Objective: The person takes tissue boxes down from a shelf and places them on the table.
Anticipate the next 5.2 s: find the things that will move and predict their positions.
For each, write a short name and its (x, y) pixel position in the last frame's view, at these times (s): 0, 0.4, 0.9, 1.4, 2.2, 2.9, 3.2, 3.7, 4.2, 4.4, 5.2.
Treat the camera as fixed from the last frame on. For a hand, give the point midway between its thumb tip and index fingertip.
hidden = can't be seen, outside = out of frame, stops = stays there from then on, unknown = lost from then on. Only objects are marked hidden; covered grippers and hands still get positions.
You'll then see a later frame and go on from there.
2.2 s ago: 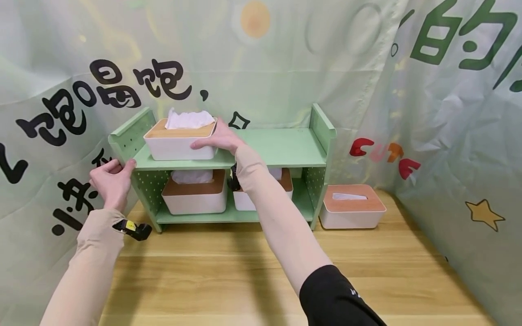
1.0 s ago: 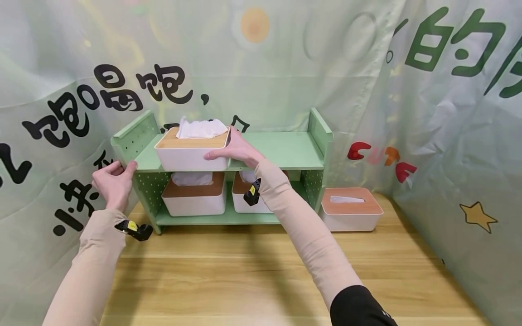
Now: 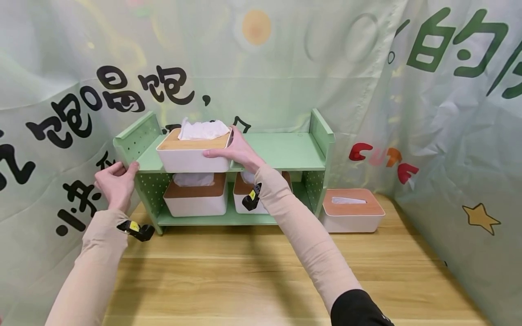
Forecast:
white tissue box with light wooden lid: (195, 149) (196, 149) (197, 149) (199, 149) (201, 153) (205, 155) (206, 157) (213, 161) (219, 166) (223, 167) (236, 175)
right hand: (218, 138) (220, 136) (223, 133) (224, 134) (228, 137) (232, 139) (235, 140) (244, 144) (250, 150) (252, 151) (267, 159)

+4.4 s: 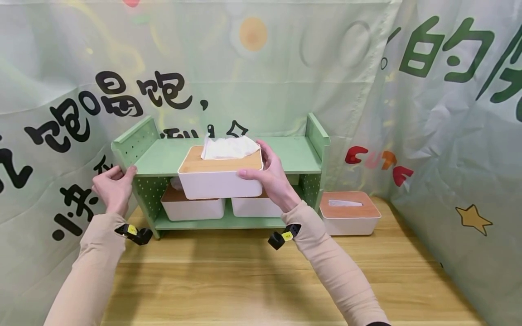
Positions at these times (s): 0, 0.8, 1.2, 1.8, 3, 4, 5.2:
white tissue box with light wooden lid: (221, 170) (234, 177) (242, 182) (255, 189) (281, 207) (300, 221) (320, 241)
right hand: (249, 154) (264, 162) (273, 167) (284, 175) (306, 196) (325, 212) (345, 232)

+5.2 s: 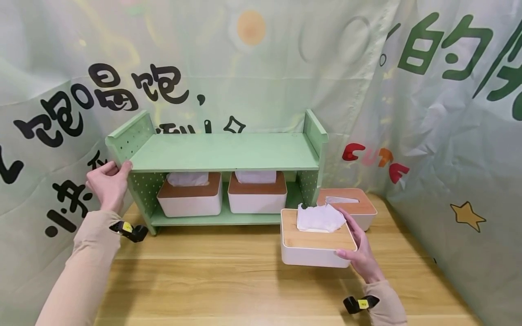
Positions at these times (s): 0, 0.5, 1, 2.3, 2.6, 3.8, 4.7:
white tissue box with light wooden lid: (317, 237) (326, 242) (333, 244) (342, 253) (345, 254) (352, 259) (354, 256)
right hand: (342, 229) (350, 234) (357, 236) (364, 243) (367, 244) (377, 254) (375, 240)

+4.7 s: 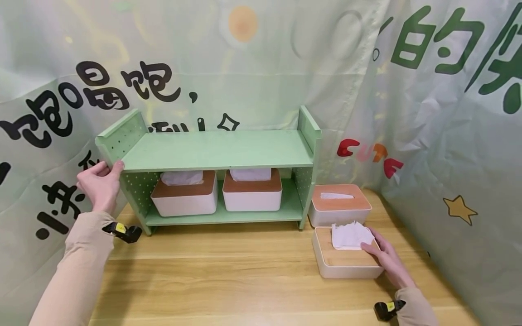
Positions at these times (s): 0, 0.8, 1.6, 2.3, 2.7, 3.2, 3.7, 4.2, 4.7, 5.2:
right hand: (370, 235) (373, 232) (372, 232) (372, 232) (373, 231) (374, 231) (384, 226) (383, 224) (371, 220) (347, 218)

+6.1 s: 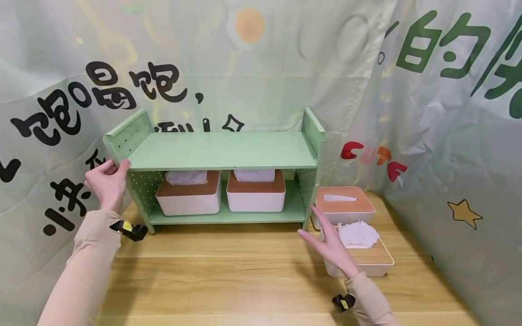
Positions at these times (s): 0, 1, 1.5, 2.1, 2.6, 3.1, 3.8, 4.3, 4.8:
right hand: (311, 219) (292, 203) (286, 193) (281, 187) (280, 183) stops

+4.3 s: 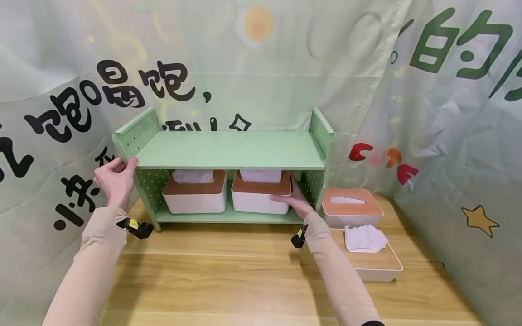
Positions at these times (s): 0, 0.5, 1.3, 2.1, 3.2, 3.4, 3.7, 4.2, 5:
white tissue box with reddish-brown lid: (261, 191) (260, 191) (261, 192) (261, 194) (262, 200) (262, 202) (263, 204) (263, 207) (266, 213)
right hand: (286, 183) (286, 184) (286, 183) (286, 184) (289, 192) (290, 193) (290, 195) (292, 199) (294, 204)

